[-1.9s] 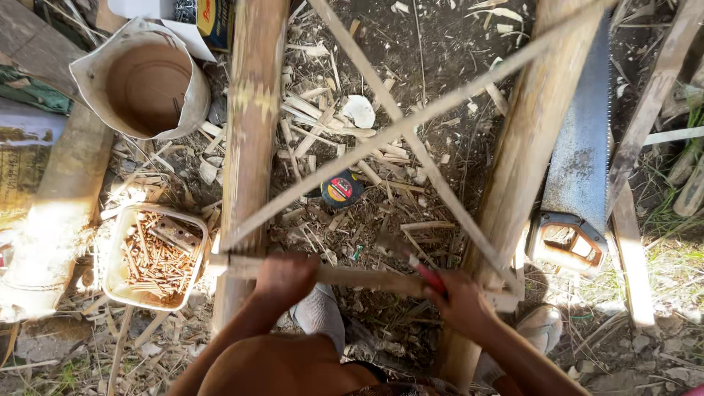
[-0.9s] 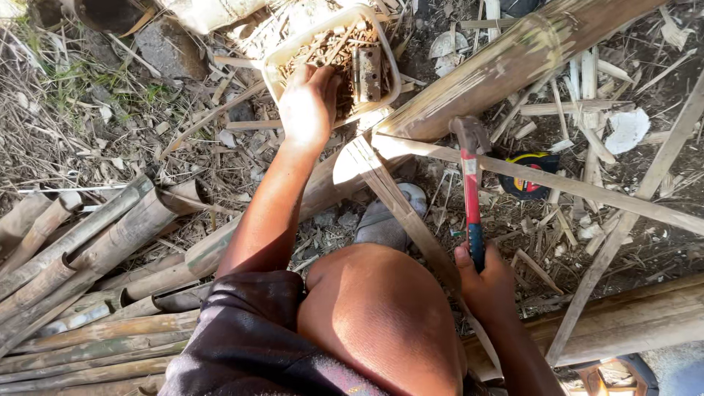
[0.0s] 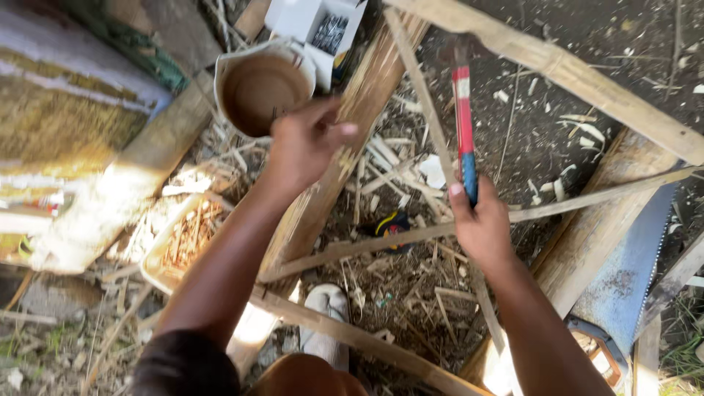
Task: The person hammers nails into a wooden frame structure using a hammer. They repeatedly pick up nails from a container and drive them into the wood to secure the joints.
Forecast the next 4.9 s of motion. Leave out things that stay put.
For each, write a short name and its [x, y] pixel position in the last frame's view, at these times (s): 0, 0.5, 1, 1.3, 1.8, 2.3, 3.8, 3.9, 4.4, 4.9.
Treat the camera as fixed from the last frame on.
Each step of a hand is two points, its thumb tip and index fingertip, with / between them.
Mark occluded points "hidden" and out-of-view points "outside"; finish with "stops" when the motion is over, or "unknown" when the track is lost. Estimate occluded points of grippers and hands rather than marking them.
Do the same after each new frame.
claw hammer with red and blue handle: [463, 116] [486, 66] [556, 35] [581, 29] [633, 42] outside [451, 57] [452, 66] [390, 168] [321, 213]
left hand: [344, 127]/[334, 102] outside outside outside [451, 33]/outside [444, 43]/outside [434, 51]/outside [430, 47]/outside [285, 203]/[282, 194] [223, 227]/[225, 233]
right hand: [452, 186]/[459, 187] [483, 136]/[473, 147] [498, 127]/[488, 135] [514, 127]/[500, 134] [528, 163]/[508, 159] [556, 186]/[539, 166] [457, 121]/[455, 137] [455, 121]/[456, 140] [406, 221]/[402, 235] [349, 258]/[356, 270]

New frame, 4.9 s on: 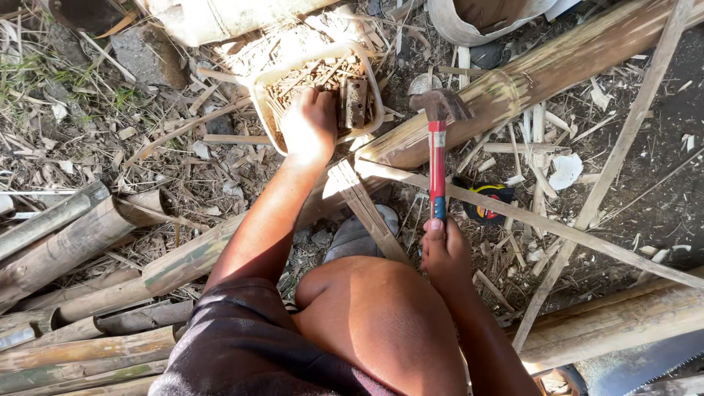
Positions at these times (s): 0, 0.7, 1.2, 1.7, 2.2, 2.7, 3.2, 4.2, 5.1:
claw hammer with red and blue handle: [438, 160] [613, 186] outside outside outside outside outside outside [509, 174]
left hand: [328, 98]/[326, 104] [591, 97]/[603, 92] outside outside outside outside outside outside [415, 130]/[418, 128]
right hand: [434, 219]/[425, 231] [558, 241]/[529, 240] [663, 248]/[620, 246] outside outside outside outside [654, 163]/[629, 172] [489, 234]/[470, 241]

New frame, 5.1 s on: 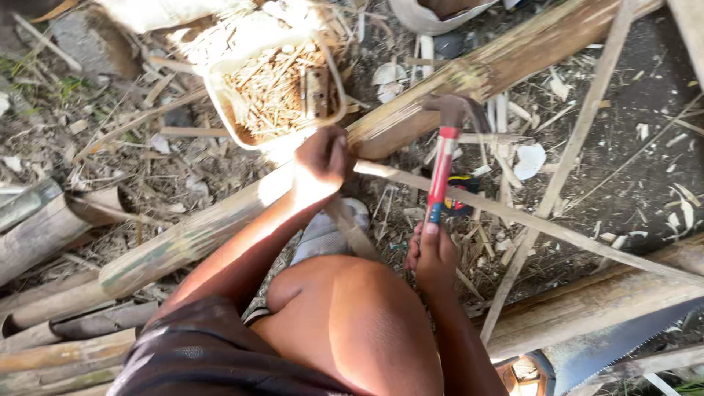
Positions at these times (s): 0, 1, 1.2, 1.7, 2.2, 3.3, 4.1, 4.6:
claw hammer with red and blue handle: [443, 165] [393, 172] [396, 178] [419, 168] [443, 163] [687, 108] [661, 63] [698, 73]
left hand: [346, 137]/[350, 134] [272, 138]/[274, 134] [266, 134]/[263, 130] [263, 137]/[262, 134] [344, 133]/[337, 127] outside outside outside
right hand: [432, 223]/[418, 232] [396, 232]/[390, 243] [397, 233]/[391, 243] [412, 228]/[401, 238] [427, 223]/[410, 230] [612, 179]/[582, 182] [607, 150]/[596, 159] [628, 154]/[606, 158]

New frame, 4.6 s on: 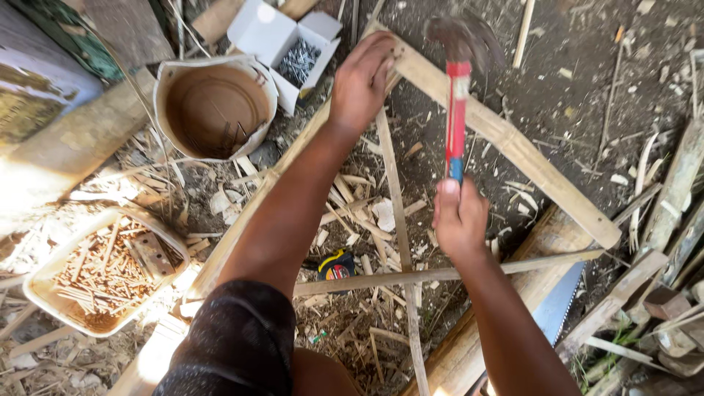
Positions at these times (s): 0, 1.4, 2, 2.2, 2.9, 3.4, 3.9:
claw hammer with red and blue handle: [456, 110] [493, 107] [421, 85] [432, 107] [304, 261] [299, 260] [324, 259]
left hand: [389, 65]/[386, 41] [381, 83]/[345, 38] [381, 80]/[344, 39] [371, 88]/[349, 53] [151, 292]/[143, 287] [142, 293]/[143, 281] [156, 272]/[162, 262]
right hand: [448, 182]/[441, 187] [455, 164]/[454, 163] [438, 146]/[443, 155] [429, 178]/[425, 184] [331, 306]/[337, 315] [321, 309]/[325, 322] [338, 312]/[336, 319]

